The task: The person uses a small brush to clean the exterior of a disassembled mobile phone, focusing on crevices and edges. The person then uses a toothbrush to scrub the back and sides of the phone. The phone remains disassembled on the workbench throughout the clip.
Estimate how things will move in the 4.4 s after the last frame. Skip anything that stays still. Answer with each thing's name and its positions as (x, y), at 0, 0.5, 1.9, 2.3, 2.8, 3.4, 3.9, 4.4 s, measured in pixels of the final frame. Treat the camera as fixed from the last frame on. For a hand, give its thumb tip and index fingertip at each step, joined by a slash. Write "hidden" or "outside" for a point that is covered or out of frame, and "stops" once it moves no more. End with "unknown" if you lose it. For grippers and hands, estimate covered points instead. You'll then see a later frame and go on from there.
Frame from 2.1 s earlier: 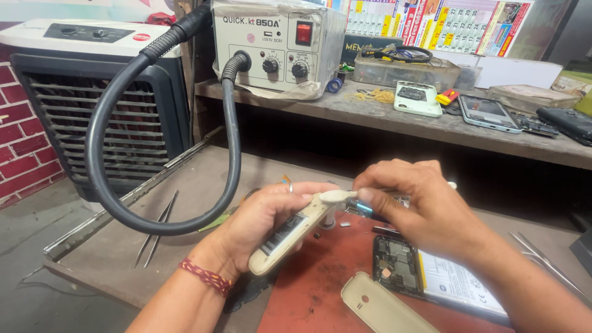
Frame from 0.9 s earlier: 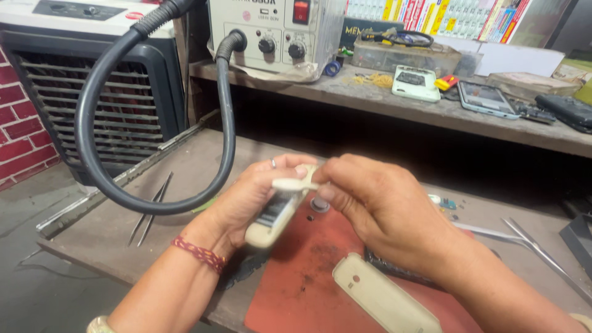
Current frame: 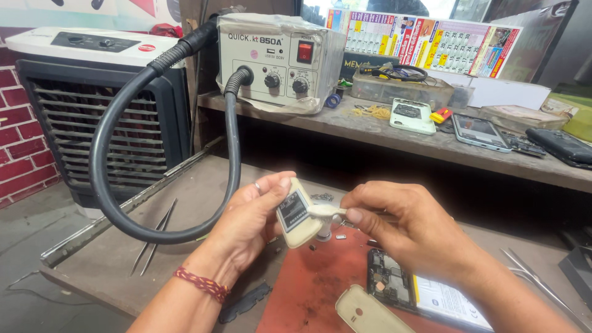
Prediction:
beige mobile phone with exposed battery: (295, 213) (297, 204) (301, 204) (315, 210) (302, 205) stops
white toothbrush: (342, 212) (345, 211) (340, 200) (346, 190) (361, 189) (339, 206) stops
left hand: (284, 180)/(293, 180) (287, 185)/(294, 177) (285, 184)/(274, 181) (301, 196)/(305, 197) (292, 192)/(299, 206) (288, 191)/(298, 205) (290, 190)/(300, 205) (290, 195)/(299, 210)
right hand: (349, 219)/(342, 214) (349, 217)/(345, 211) (347, 204)/(352, 214) (352, 195)/(350, 211) (366, 192)/(371, 196) (345, 210)/(350, 208) stops

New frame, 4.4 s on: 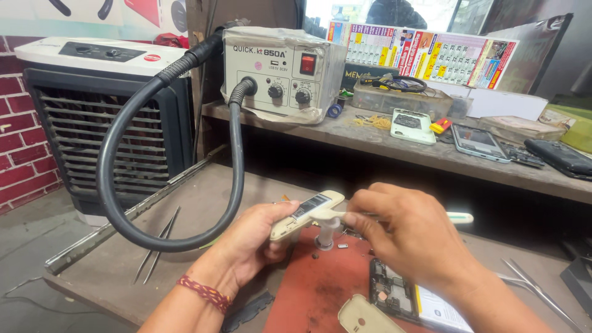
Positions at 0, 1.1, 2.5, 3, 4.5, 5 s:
white toothbrush: (342, 215) (336, 215) (386, 189) (335, 229) (367, 211) (320, 231)
left hand: (294, 202)/(303, 217) (299, 205)/(313, 218) (296, 208)/(314, 215) (304, 211)/(317, 220) (298, 208)/(313, 217) (300, 208)/(318, 216)
right hand: (348, 219)/(351, 214) (346, 221)/(348, 215) (389, 195)/(394, 191) (339, 236)/(347, 228) (373, 218)/(377, 214) (330, 234)/(328, 230)

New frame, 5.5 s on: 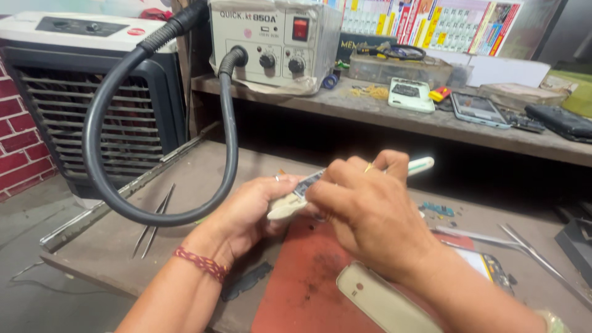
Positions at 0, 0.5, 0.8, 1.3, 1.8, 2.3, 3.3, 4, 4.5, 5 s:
beige mobile phone with exposed battery: (302, 191) (297, 201) (299, 200) (298, 202) (298, 201) (298, 201) (314, 208) (314, 207) (317, 196) (302, 198)
white toothbrush: (304, 203) (306, 205) (306, 210) (300, 208) (304, 203) (308, 202) (334, 172) (317, 178) (325, 167) (329, 174)
left hand: (296, 180)/(315, 188) (299, 184)/(321, 192) (300, 184)/(324, 190) (301, 186)/(319, 191) (297, 184)/(319, 188) (296, 185)/(320, 190) (304, 190)/(321, 195) (287, 165)/(300, 175) (298, 180)/(314, 178) (287, 167)/(316, 184)
right hand: (322, 205)/(316, 207) (322, 208)/(318, 208) (321, 209)/(319, 209) (321, 211)/(311, 211) (320, 204)/(315, 200) (325, 203)/(319, 199) (340, 176)/(341, 172) (325, 185)/(330, 186) (332, 173)/(334, 173) (335, 179)/(331, 174)

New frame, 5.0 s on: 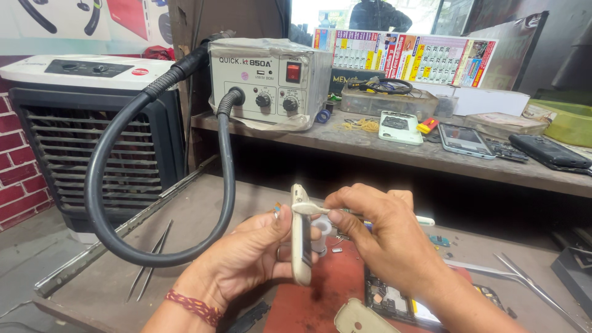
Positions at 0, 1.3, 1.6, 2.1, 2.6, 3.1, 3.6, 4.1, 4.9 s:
beige mobile phone with exposed battery: (301, 235) (302, 238) (301, 239) (301, 238) (301, 237) (291, 231) (296, 251) (287, 243) (285, 250)
white toothbrush: (326, 211) (321, 240) (316, 240) (314, 245) (310, 257) (311, 267) (332, 212) (309, 238) (303, 258)
left hand: (285, 205)/(314, 220) (295, 212)/(314, 226) (294, 210)/(311, 225) (292, 209)/(312, 224) (292, 207)/(308, 220) (283, 196)/(311, 218) (291, 212)/(319, 222) (282, 207)/(315, 224) (288, 216)/(310, 239)
right hand: (332, 216)/(328, 211) (326, 248)/(323, 240) (322, 249)/(321, 241) (320, 251)/(321, 245) (316, 263)/(319, 253) (321, 276)/(312, 257) (332, 219)/(338, 215) (314, 246)/(316, 239) (308, 263)/(312, 256)

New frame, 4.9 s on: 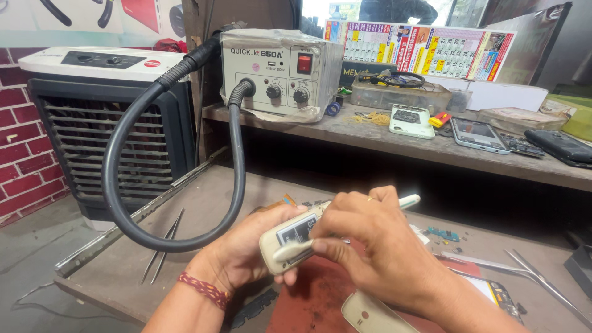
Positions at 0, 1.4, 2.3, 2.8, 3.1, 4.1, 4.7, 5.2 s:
beige mobile phone with exposed battery: (294, 238) (305, 238) (306, 250) (311, 242) (311, 245) (315, 248) (308, 246) (307, 243)
white toothbrush: (312, 244) (330, 205) (317, 235) (347, 205) (333, 228) (353, 200) (340, 204) (355, 192)
left hand: (298, 204)/(318, 228) (301, 205)/(330, 220) (304, 207)/(333, 214) (303, 206)/(334, 200) (305, 211)/(337, 200) (311, 225)/(335, 207) (311, 222)/(333, 202) (308, 218)/(336, 202)
right hand: (317, 249)/(321, 242) (331, 212)/(339, 212) (324, 240)/(331, 236) (349, 210)/(355, 211) (338, 230)/(345, 227) (358, 205)/(364, 204) (344, 210)/(349, 207) (358, 197)/(362, 196)

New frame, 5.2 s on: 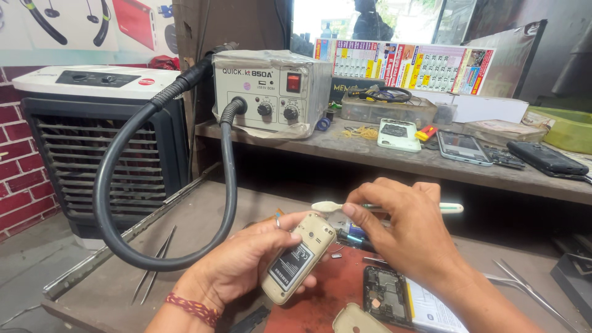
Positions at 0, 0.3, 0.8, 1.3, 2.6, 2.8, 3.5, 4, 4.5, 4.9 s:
beige mobile phone with exposed battery: (298, 258) (296, 259) (291, 260) (292, 259) (287, 246) (291, 253) (295, 256) (295, 258) (296, 261) (294, 253)
white toothbrush: (344, 206) (337, 214) (326, 234) (338, 217) (346, 203) (350, 204) (345, 219) (343, 218) (343, 220) (330, 214)
left hand: (298, 233)/(327, 216) (298, 233)/(324, 220) (297, 245)/(323, 226) (296, 246)/(321, 225) (295, 221)/(308, 223) (288, 215)/(313, 233) (305, 234)/(327, 233) (305, 236)/(326, 231) (306, 238)/(328, 235) (299, 229)/(322, 227)
right hand: (347, 210)/(351, 210) (342, 218)/(347, 214) (332, 235)/(336, 228) (341, 223)/(347, 218) (347, 206)/(350, 203) (328, 231)/(339, 216) (316, 241)/(331, 239) (313, 239)/(332, 239) (317, 239)/(335, 242) (330, 218)/(344, 232)

